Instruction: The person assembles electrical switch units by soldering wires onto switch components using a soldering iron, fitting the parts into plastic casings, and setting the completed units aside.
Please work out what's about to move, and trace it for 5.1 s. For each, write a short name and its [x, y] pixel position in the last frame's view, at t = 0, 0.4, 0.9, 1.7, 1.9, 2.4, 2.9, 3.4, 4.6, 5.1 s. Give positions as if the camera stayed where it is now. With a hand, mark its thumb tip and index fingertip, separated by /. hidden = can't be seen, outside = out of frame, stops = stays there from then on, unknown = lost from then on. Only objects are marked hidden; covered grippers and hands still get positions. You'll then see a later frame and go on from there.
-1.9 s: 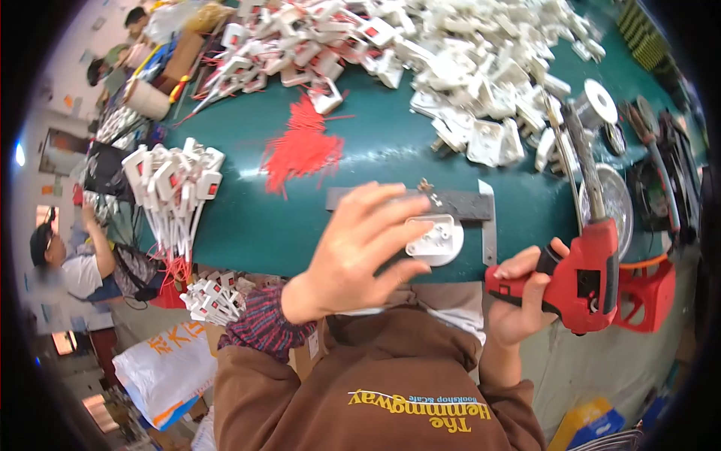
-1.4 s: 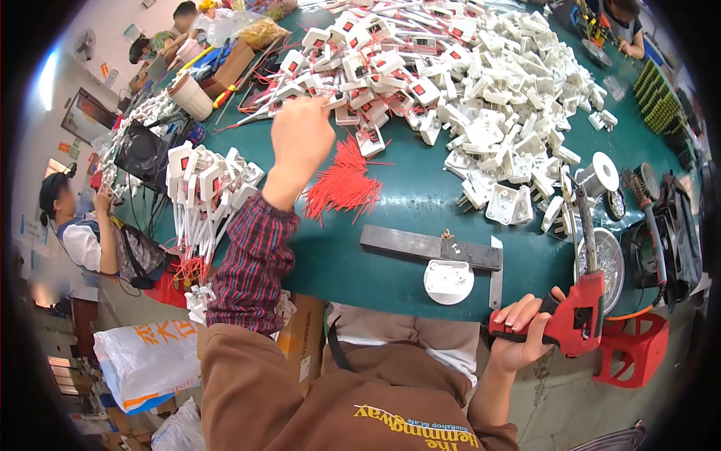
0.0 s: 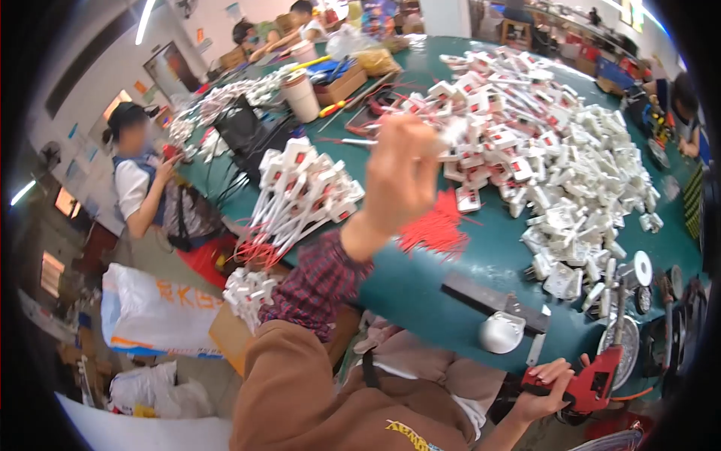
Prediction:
red soldering gun: [599, 374] [581, 382] [551, 364] [558, 360] [599, 396] [604, 387] [604, 387] [605, 384] [601, 388] [574, 355]
white switch casing with red wires: [448, 135] [478, 341] [482, 366] [475, 391] [481, 361] [485, 362] hidden hidden [484, 365] [482, 358]
left hand: [430, 150]/[430, 140] [466, 358]/[473, 339] [480, 350]/[482, 331] [494, 368]/[492, 363] [497, 329]/[493, 327] [496, 338]/[492, 334] [497, 339]/[493, 331] [497, 339]/[494, 330] [495, 337]/[495, 331] [489, 349]/[491, 345]
right hand: [572, 370]/[582, 350] [538, 378]/[562, 358] [502, 362]/[506, 356] [509, 366]/[531, 350] [557, 402]/[585, 366] [599, 422]/[580, 395] [589, 421]/[590, 399] [591, 417]/[592, 399] [549, 421]/[566, 384] [524, 355]/[553, 339]

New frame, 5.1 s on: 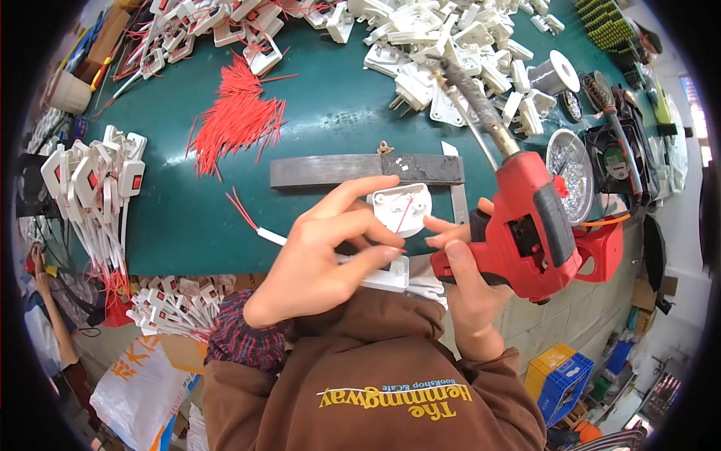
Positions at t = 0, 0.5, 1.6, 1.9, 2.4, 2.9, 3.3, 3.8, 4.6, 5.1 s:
red soldering gun: [530, 214] [493, 214] [556, 326] [559, 328] [564, 329] [559, 336] [586, 339] [584, 290] [552, 175] [552, 190]
white plastic plug base: [401, 207] [401, 207] [401, 207] [401, 207] [401, 207] [401, 207] [401, 207] [401, 207] [401, 204] [83, 190]
white switch casing with red wires: [386, 272] [390, 276] [394, 275] [396, 279] [393, 280] [395, 280] [395, 276] [393, 272] [383, 263] [96, 259]
left hand: [390, 253]/[390, 246] [399, 244]/[392, 235] [396, 222]/[391, 215] [393, 224]/[390, 217] [390, 222]/[387, 216] [392, 221]/[389, 214] [391, 222]/[390, 214] [393, 223]/[391, 213] [361, 259]/[381, 216] [105, 246]/[69, 234]
right hand: [450, 238]/[483, 193] [418, 245]/[456, 207] [548, 393]/[511, 329] [532, 393]/[519, 339] [534, 387]/[538, 332] [512, 384]/[528, 357] [535, 389]/[532, 361] [565, 342]/[547, 270] [555, 222]/[499, 160] [539, 218]/[505, 166]

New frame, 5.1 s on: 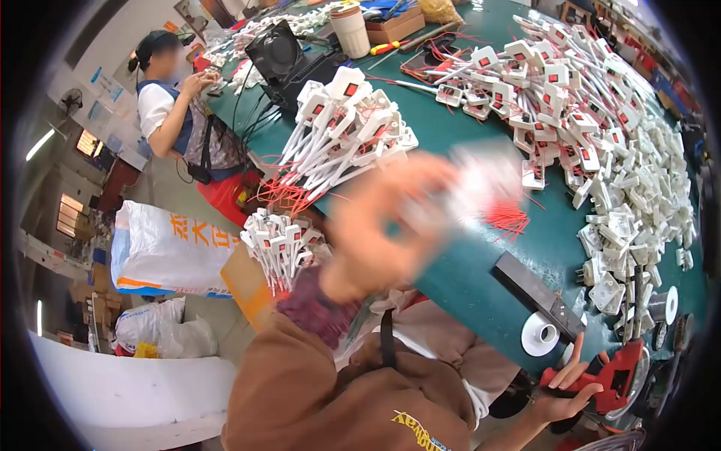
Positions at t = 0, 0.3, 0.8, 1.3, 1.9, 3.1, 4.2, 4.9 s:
red soldering gun: [620, 372] [619, 373] [621, 391] stops
white plastic plug base: [484, 178] [317, 71] hidden hidden hidden hidden hidden hidden
white switch casing with red wires: [434, 209] [323, 92] hidden hidden hidden hidden hidden hidden
white plastic plug base: hidden hidden hidden [603, 231] [615, 230] [556, 332] stops
left hand: [445, 210]/[438, 175] [314, 85]/[310, 79] [589, 240]/[603, 222] [595, 231]/[602, 224] [603, 244]/[605, 232] [529, 338]/[545, 330] [516, 113]/[524, 95] [502, 99]/[505, 84]
right hand: [604, 383]/[606, 346] [602, 383]/[604, 347] [604, 406]/[610, 362] [602, 398]/[608, 362] [603, 399]/[611, 363] [603, 401]/[611, 363] [603, 396]/[612, 360] [601, 395]/[610, 362]

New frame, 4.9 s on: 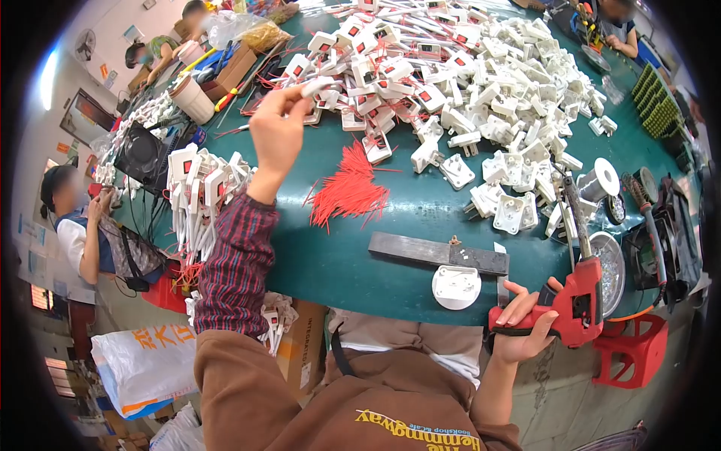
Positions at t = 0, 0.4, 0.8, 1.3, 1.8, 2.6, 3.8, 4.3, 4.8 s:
red soldering gun: [581, 298] [582, 298] [579, 295] [580, 295] [576, 293] [583, 359] [594, 334] stops
white switch casing with red wires: [315, 87] [211, 146] [399, 274] [400, 273] [407, 276] [438, 309] hidden [444, 331] [447, 328]
left hand: [304, 101]/[302, 87] [170, 156]/[163, 147] [394, 261]/[396, 254] [402, 257]/[403, 251] [412, 257]/[408, 252] [452, 285]/[444, 285] unknown
right hand: [559, 313]/[553, 273] [559, 313]/[552, 273] [556, 307]/[551, 273] [554, 309]/[550, 273] [549, 309]/[545, 272] [563, 395]/[556, 327] [580, 386]/[569, 355] [589, 380]/[572, 347] [580, 386]/[570, 350]

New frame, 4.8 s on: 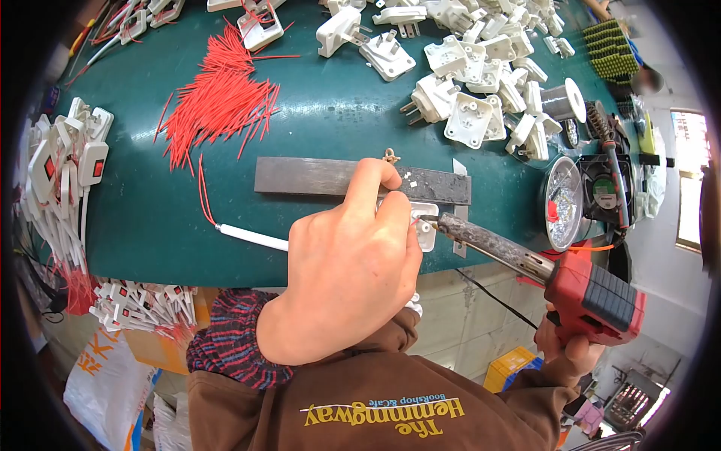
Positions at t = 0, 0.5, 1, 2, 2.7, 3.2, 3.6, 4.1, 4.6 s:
red soldering gun: [588, 293] [597, 301] [534, 271] [552, 355] [547, 374] [541, 365] [543, 361] [547, 371] [582, 339]
white switch casing with red wires: [410, 303] [398, 287] [386, 269] [396, 288] [390, 297] [393, 296] [394, 294] [396, 294] [396, 286]
left hand: [401, 234]/[389, 227] [396, 230]/[389, 233] [374, 261]/[376, 238] [399, 244]/[388, 238] [398, 244]/[389, 237] [392, 244]/[387, 237] [391, 243]/[387, 237] [391, 242]/[388, 239] [400, 245]/[395, 239]
right hand: [584, 361]/[554, 304] [580, 362]/[548, 297] [451, 288]/[450, 280] [533, 406]/[510, 346] [508, 421]/[496, 379] [501, 412]/[505, 358] [517, 409]/[500, 378] [517, 415]/[505, 365] [536, 392]/[530, 304]

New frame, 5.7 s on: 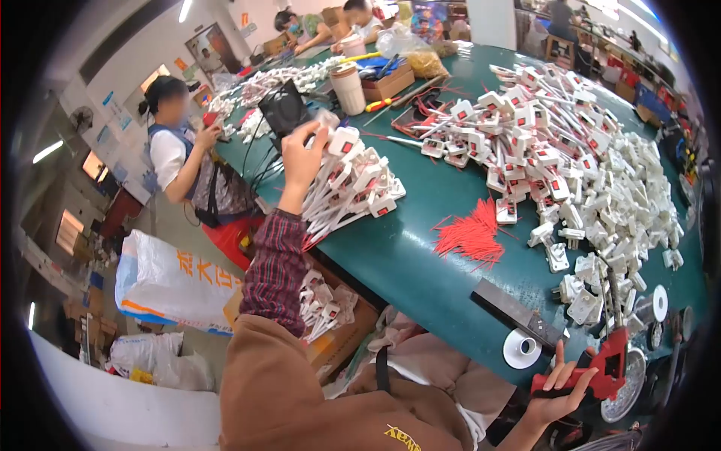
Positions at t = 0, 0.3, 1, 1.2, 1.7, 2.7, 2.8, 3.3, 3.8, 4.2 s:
red soldering gun: [609, 361] [608, 364] [612, 368] [612, 370] [609, 374] [608, 373] [608, 376] [571, 400] [560, 397] [569, 386]
white plastic plug base: [542, 233] [542, 233] [538, 337] [531, 335] [528, 344] stops
white switch casing with red wires: [434, 148] [434, 148] [434, 148] [434, 148] [434, 148] [467, 130] [497, 156] [527, 376] [502, 381] [494, 389]
left hand: [321, 131]/[315, 126] [422, 156]/[431, 131] [524, 342]/[540, 334] [516, 345]/[532, 339] [505, 359]/[524, 352] [465, 139]/[462, 123] [491, 166]/[495, 150] [522, 370]/[533, 363] [509, 365]/[514, 358] [501, 372]/[508, 368]
right hand: [598, 369]/[594, 345] [594, 374]/[591, 347] [591, 375]/[593, 350] [591, 379]/[594, 351] [589, 380]/[593, 354] [587, 378]/[592, 354] [585, 379]/[591, 356] [527, 389]/[552, 360] [509, 387]/[530, 369] [522, 378]/[528, 373]

